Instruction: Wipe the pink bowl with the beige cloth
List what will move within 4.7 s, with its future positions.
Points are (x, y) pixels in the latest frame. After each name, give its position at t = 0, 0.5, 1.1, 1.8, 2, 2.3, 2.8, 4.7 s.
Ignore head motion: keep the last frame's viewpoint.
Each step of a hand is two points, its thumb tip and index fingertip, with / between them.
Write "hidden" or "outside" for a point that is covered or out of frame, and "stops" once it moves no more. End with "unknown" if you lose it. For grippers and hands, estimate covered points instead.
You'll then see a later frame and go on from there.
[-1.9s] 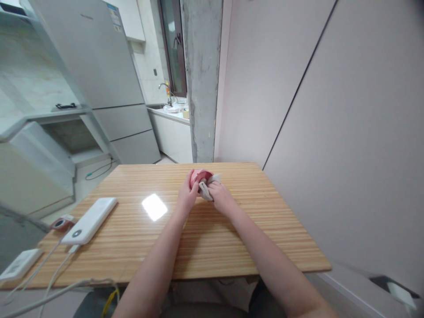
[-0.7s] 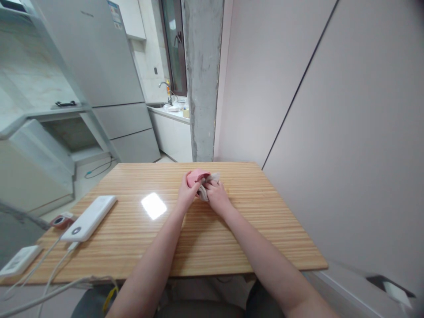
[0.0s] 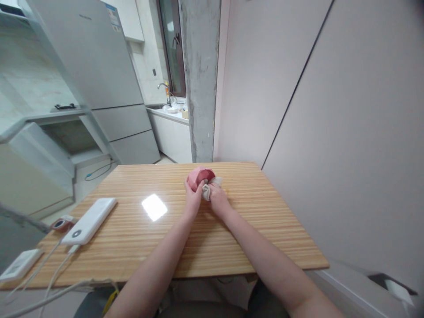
pink bowl: (200, 178) (203, 177) (200, 179) (200, 179) (200, 178) (199, 177) (199, 177) (203, 186)
right hand: (204, 192)/(200, 192) (203, 192)/(200, 187) (204, 195)/(199, 193) (207, 188)/(206, 191) (207, 187)/(204, 188) (202, 190)/(199, 189) (205, 191)/(201, 190) (207, 190)/(209, 190)

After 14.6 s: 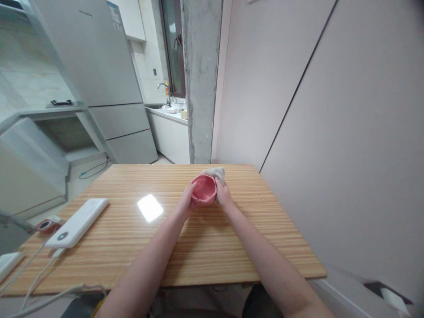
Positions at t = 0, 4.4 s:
pink bowl: (204, 190) (186, 182)
beige cloth: (217, 176) (201, 207)
left hand: (196, 179)/(199, 179) (179, 176)/(179, 172)
right hand: (215, 177)/(210, 177) (207, 183)/(205, 188)

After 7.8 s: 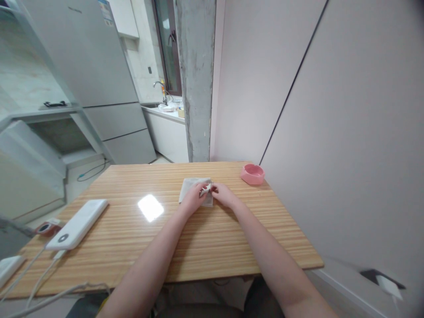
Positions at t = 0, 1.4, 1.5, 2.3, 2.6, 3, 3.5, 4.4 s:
pink bowl: (252, 175) (252, 175) (252, 175) (252, 175) (252, 175) (252, 175) (234, 169) (131, 183)
beige cloth: (196, 191) (270, 212) stops
left hand: (207, 195)/(212, 188) (203, 191)/(203, 199) unknown
right hand: (212, 193)/(208, 194) (198, 187)/(197, 182) (192, 186)/(190, 186) (193, 188)/(192, 190) (193, 188)/(191, 190) (232, 170)/(239, 161) (231, 176)/(231, 175) (220, 183)/(220, 178)

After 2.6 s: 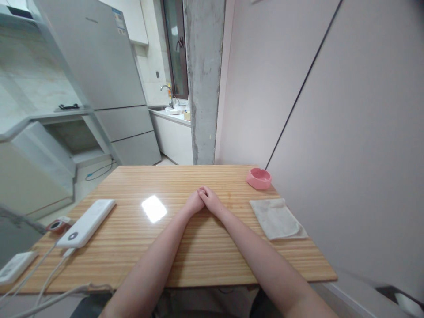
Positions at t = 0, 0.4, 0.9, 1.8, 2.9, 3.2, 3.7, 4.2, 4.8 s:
pink bowl: (260, 178) (260, 178) (241, 173) (138, 184) stops
beige cloth: (277, 219) (277, 219) (277, 219) (277, 219) (147, 224) (113, 226) (121, 225) stops
left hand: (205, 197)/(210, 197) (197, 190)/(193, 195) (202, 188)/(203, 185) (146, 190)/(140, 186) unknown
right hand: (198, 191)/(196, 193) (238, 174)/(245, 165) (236, 179)/(236, 179) (226, 187)/(225, 182) (210, 193)/(207, 191) (214, 190)/(211, 189) (211, 189)/(207, 185) unknown

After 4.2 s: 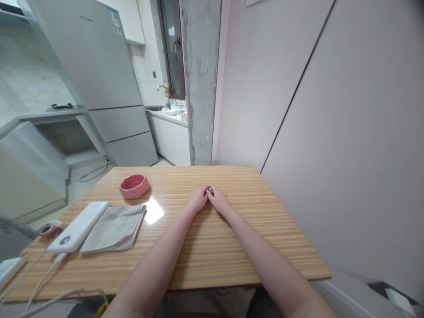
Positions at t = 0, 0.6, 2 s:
pink bowl: (134, 186) (134, 186) (205, 191)
left hand: (208, 193)/(211, 192) (201, 189)/(205, 188) (195, 195)/(193, 181)

